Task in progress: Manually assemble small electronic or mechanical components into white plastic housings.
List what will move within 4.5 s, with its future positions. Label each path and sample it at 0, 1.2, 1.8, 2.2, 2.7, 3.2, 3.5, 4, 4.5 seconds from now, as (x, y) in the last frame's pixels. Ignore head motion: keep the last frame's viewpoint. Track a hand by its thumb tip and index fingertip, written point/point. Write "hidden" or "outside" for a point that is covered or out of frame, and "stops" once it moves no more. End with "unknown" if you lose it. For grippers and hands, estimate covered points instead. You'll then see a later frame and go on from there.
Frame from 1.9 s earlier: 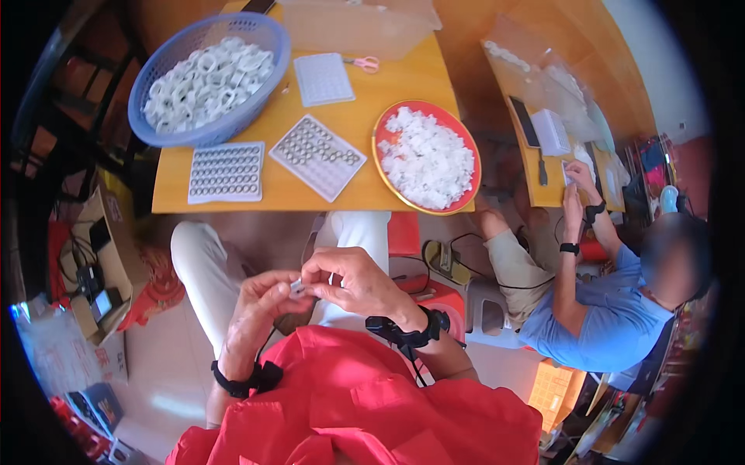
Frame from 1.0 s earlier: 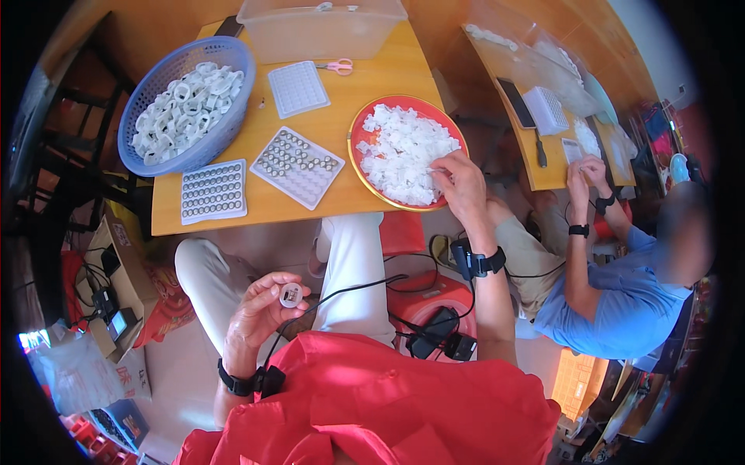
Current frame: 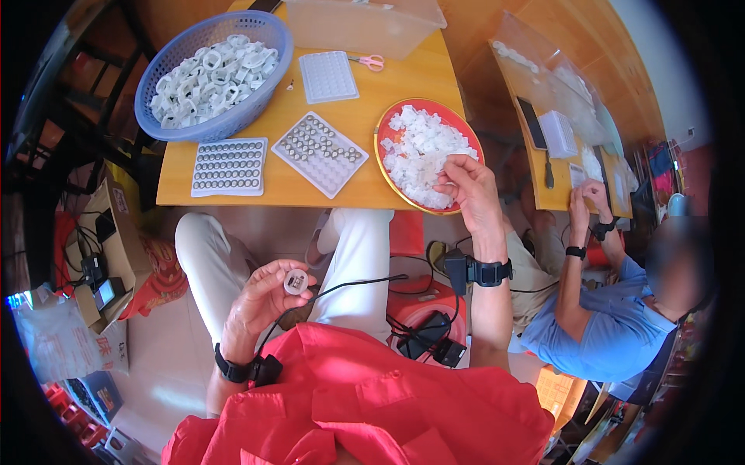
round white plastic housing: (296, 281) (269, 265) (275, 266) (282, 267) (285, 268) (286, 269) (288, 268) stops
small white plastic battery cover: (443, 172) (298, 245) (297, 249) (278, 265) (283, 266) (286, 267) stops
left hand: (278, 268)/(300, 266) (247, 256)/(272, 245) (255, 258)/(278, 247) (262, 258)/(282, 250) (266, 259)/(284, 252) (268, 261)/(286, 254) (272, 263)/(288, 254) (275, 263)/(291, 254) (277, 261)/(294, 255)
right hand: (448, 164)/(443, 161) (305, 243)/(294, 223) (303, 245)/(300, 239) (285, 265)/(284, 259) (288, 267)/(287, 261) (292, 268)/(291, 260) (294, 265)/(291, 260) (297, 265)/(296, 259) (299, 266)/(298, 260)

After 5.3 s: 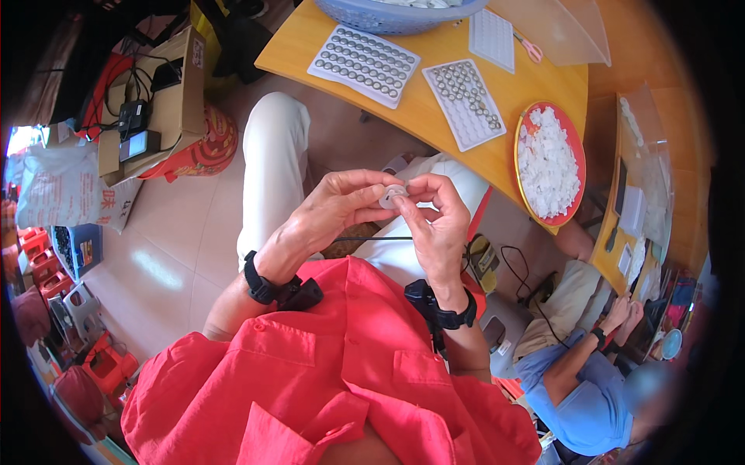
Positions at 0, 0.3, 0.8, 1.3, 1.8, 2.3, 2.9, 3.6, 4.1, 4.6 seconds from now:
round white plastic housing: (392, 198) (393, 196) (389, 195) (388, 197) (388, 193) (388, 192) (387, 186) stops
small white plastic battery cover: (396, 194) (395, 193) (392, 193) (391, 195) (389, 192) (389, 191) (388, 184) stops
left hand: (379, 185)/(397, 184) (378, 183)/(395, 181) (386, 198)/(396, 187) (389, 198)/(397, 189) (381, 195)/(390, 188) (382, 194)/(391, 187) (382, 189)/(388, 183) (380, 187)/(385, 184) (384, 193)/(388, 182) (376, 195)/(383, 184)
right hand: (399, 197)/(410, 184) (398, 197)/(408, 188) (390, 200)/(399, 195) (395, 203)/(399, 195) (392, 199)/(401, 195) (391, 197)/(400, 195) (390, 192)/(399, 190) (388, 190)/(395, 188) stops

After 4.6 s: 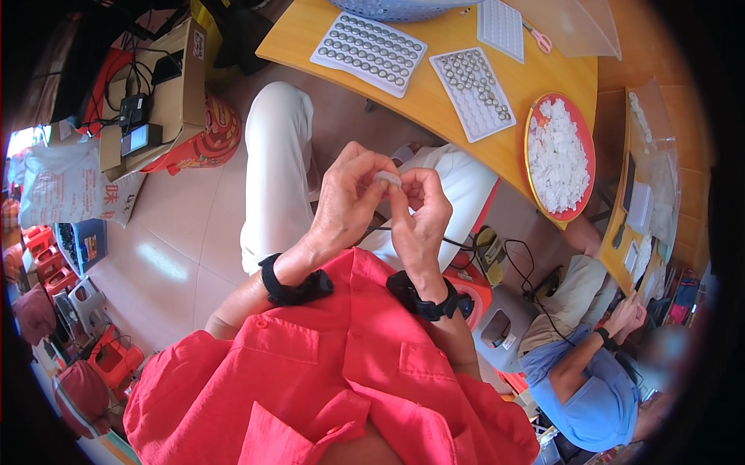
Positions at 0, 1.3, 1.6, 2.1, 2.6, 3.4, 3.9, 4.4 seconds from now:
round white plastic housing: (388, 179) (401, 176) (419, 172) (432, 161) (428, 175) (408, 240) (397, 277) (397, 313)
small white plastic battery cover: (390, 178) (404, 178) (424, 176) (437, 165) (433, 177) (412, 245) (400, 282) (403, 314)
left hand: (381, 186)/(389, 175) (388, 185)/(391, 159) (382, 178)/(386, 163) (410, 167)/(417, 148) (416, 183)/(422, 161) (385, 239)/(398, 223) (375, 281)/(386, 262) (375, 315)/(385, 305)
right hand: (391, 185)/(398, 181) (409, 180)/(413, 170) (430, 177)/(433, 166) (444, 170)/(450, 155) (434, 186)/(443, 170) (430, 247)/(424, 230) (419, 281)/(414, 262) (406, 314)/(413, 314)

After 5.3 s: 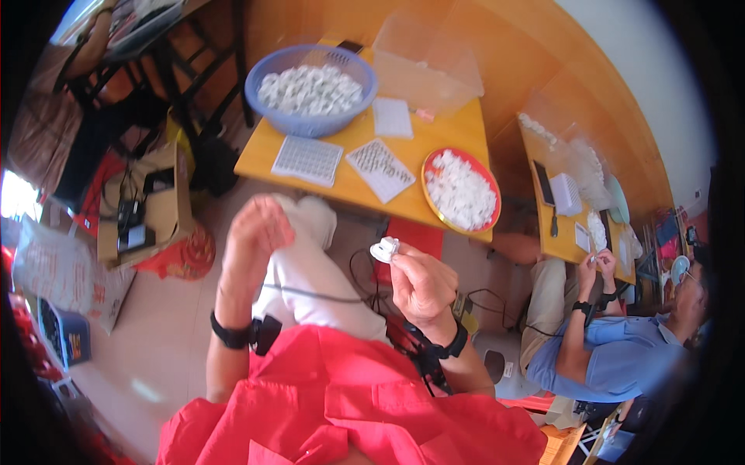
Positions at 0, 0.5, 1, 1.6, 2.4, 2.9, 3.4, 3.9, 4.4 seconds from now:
round white plastic housing: (385, 250) (477, 67) hidden hidden hidden hidden hidden hidden hidden
round white plastic housing: hidden hidden hidden (333, 105) (354, 243) (366, 225) (360, 224) stops
left hand: (264, 209)/(278, 211) (323, 236)/(321, 230) (321, 239)/(318, 231) (324, 238)/(322, 231) (344, 234)/(357, 236) (355, 215)/(372, 217) (348, 214)/(365, 215) stops
right hand: (394, 257)/(399, 254) (481, 66)/(484, 64) (363, 95)/(363, 94) (335, 110)/(336, 103) (361, 241)/(354, 227) (413, 191)/(413, 183) (404, 188)/(408, 185) (403, 188)/(406, 184) (409, 185)/(409, 182)

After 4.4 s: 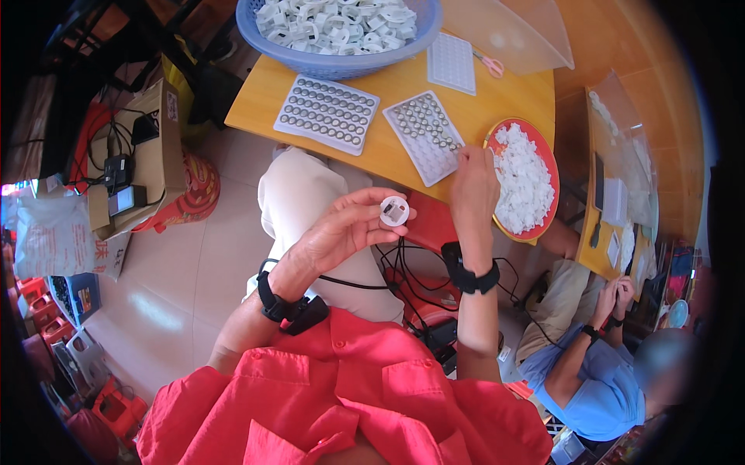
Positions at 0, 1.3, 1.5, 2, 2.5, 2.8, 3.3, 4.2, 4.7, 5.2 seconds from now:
silver button cell battery: (458, 152) (395, 216) (394, 214) hidden hidden hidden (386, 216) (396, 213) (398, 216) hidden
silver button cell battery: hidden hidden hidden hidden (448, 141) (446, 143) (462, 154) (428, 189) (406, 211) (402, 214)
left hand: (378, 204)/(400, 197) (386, 217)/(400, 203) (386, 215)/(398, 204) (384, 211)/(389, 205) (385, 215)/(389, 209) (385, 213)/(390, 209) (385, 214)/(391, 207) (385, 210)/(400, 199) stops
right hand: (463, 161)/(464, 156) (407, 219)/(409, 216) (405, 220)/(406, 215) (422, 208)/(421, 201) (453, 148)/(458, 142) (450, 149)/(454, 146) (467, 160)/(464, 159) (417, 209)/(410, 202) (415, 216)/(412, 203) (413, 218)/(414, 210)

